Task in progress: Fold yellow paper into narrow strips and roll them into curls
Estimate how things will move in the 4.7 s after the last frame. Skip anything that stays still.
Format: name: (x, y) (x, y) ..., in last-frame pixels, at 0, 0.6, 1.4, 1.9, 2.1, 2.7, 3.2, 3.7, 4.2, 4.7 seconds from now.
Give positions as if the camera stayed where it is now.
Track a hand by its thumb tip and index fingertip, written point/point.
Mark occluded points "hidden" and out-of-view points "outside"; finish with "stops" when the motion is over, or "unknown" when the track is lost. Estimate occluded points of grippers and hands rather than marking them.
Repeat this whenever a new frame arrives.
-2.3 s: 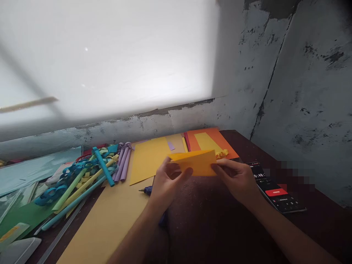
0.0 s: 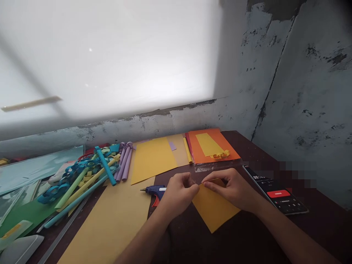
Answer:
yellow paper piece: (215, 205) (212, 192) (210, 178) (208, 194) (214, 192) (206, 184) (210, 185) (209, 177) stops
left hand: (194, 188)/(189, 191) (204, 182)/(208, 184) (204, 182)/(208, 184) (201, 175)/(200, 172) (203, 179)/(203, 180) (194, 184)/(197, 186) (199, 177)/(201, 173) (204, 184)/(208, 186) (206, 187)/(210, 189) (199, 176)/(201, 180)
right hand: (204, 183)/(201, 186) (210, 179)/(205, 174) (229, 161)/(229, 163) (209, 175)/(209, 178) (210, 176)/(210, 177) (209, 181)/(206, 180) (210, 173)/(208, 173) (212, 181)/(214, 182) (214, 183)/(222, 184) (230, 160)/(232, 162)

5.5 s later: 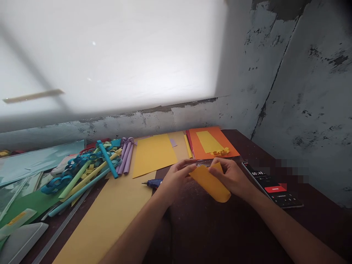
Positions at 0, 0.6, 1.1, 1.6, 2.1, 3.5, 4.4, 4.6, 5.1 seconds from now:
yellow paper piece: (211, 183) (199, 194) (199, 194) (202, 196) (201, 192) (202, 187) (196, 168) (198, 168) (197, 165)
left hand: (197, 167)/(199, 161) (199, 175)/(200, 173) (198, 170)/(197, 171) (198, 171)/(198, 174) (199, 169)/(199, 171) (194, 174)/(194, 172) (168, 152)/(176, 157) (185, 159)/(185, 158) (190, 163)/(188, 158)
right hand: (206, 171)/(213, 175) (205, 171)/(198, 168) (197, 169)/(199, 176) (198, 170)/(201, 178) (198, 168)/(199, 175) (201, 171)/(202, 175) (207, 154)/(206, 154) (208, 154)/(206, 154) (206, 158)/(203, 154)

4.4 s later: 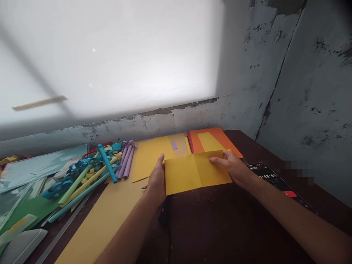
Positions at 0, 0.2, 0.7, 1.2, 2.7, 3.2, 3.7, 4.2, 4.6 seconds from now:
yellow paper piece: (197, 172) (198, 172) (197, 168) (197, 169) (197, 167) (195, 165) (179, 162) (179, 162) (178, 160)
folded yellow paper piece: hidden hidden hidden hidden hidden hidden hidden (212, 161) (206, 154)
left hand: (168, 155)/(176, 160) (185, 162)/(185, 162) (189, 167)/(188, 161) (189, 166)/(188, 161) (188, 166)/(187, 161) (187, 167)/(187, 159) (185, 163)/(183, 156) (187, 165)/(184, 157) (185, 163)/(182, 155)

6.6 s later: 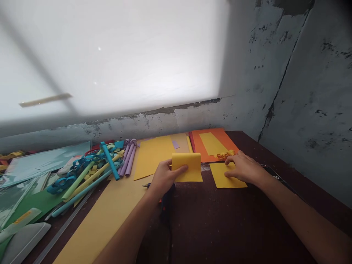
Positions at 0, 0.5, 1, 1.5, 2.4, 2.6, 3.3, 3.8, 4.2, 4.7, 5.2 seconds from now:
yellow paper piece: (187, 167) (196, 177) (197, 173) (208, 196) (204, 203) (206, 203) (205, 199) (202, 189) (204, 185) (203, 174) (198, 166)
left hand: (190, 166)/(188, 164) (197, 174)/(197, 175) (195, 172)/(197, 164) (203, 185)/(201, 188) (201, 179)/(201, 182) (200, 179)/(201, 181) (199, 175)/(200, 176) (192, 177)/(193, 180) (191, 173)/(192, 173) (189, 173)/(188, 165) (185, 163)/(185, 158)
right hand: (226, 172)/(225, 165) (207, 167)/(202, 160) (212, 157)/(205, 160) (207, 173)/(198, 168) (202, 176)/(202, 180) (201, 176)/(202, 180) (201, 171)/(202, 177) (212, 173)/(212, 176) (212, 168)/(210, 168) (213, 160)/(211, 160) (214, 165)/(208, 160)

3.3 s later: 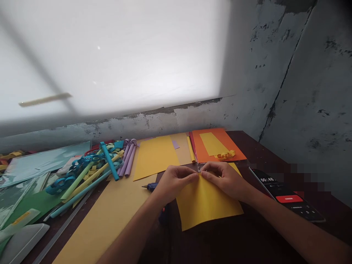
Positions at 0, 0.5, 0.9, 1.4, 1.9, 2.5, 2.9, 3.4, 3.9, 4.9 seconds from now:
yellow paper piece: (205, 201) (201, 190) (203, 187) (202, 175) (198, 167) (198, 169) (197, 168) (196, 167) (197, 165) (182, 161)
left hand: (199, 176)/(200, 178) (192, 179)/(193, 181) (191, 174)/(192, 174) (188, 174)/(188, 166) (184, 164)/(184, 159) (187, 166)/(188, 159) (188, 168)/(188, 158) (187, 165)/(187, 158) (187, 170)/(186, 159) (188, 167)/(188, 160)
right hand: (201, 172)/(201, 178) (212, 174)/(212, 177) (212, 169)/(210, 169) (213, 161)/(211, 160) (214, 166)/(208, 161) (212, 169)/(205, 160) (209, 164)/(203, 156) (209, 161)/(206, 157) (209, 160)/(206, 156) (209, 163)/(205, 153)

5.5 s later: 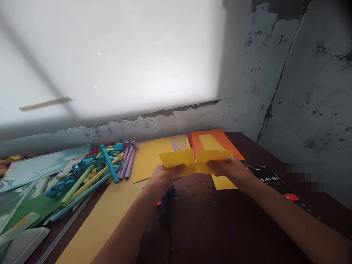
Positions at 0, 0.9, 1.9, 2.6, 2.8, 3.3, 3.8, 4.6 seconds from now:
yellow paper piece: (179, 162) (179, 159) (177, 156) (197, 168) (198, 165) (217, 142) (218, 143) (227, 168)
folded yellow paper piece: (225, 181) (225, 181) (225, 181) (225, 181) (225, 181) (225, 181) (221, 172) (197, 168)
yellow paper square: (212, 161) (210, 157) (211, 153) (203, 166) (200, 164) (217, 142) (218, 143) (227, 168)
left hand: (186, 167)/(185, 160) (188, 170)/(187, 165) (185, 163)/(184, 159) (200, 175)/(201, 172) (198, 175)/(199, 170) (208, 188)/(209, 176) (222, 203)/(225, 188) (179, 163)/(185, 164)
right hand: (208, 162)/(205, 155) (208, 164)/(206, 157) (212, 155)/(209, 152) (204, 164)/(204, 159) (205, 162)/(202, 163) (221, 145)/(219, 145) (225, 144)/(225, 146) (233, 168)/(233, 160)

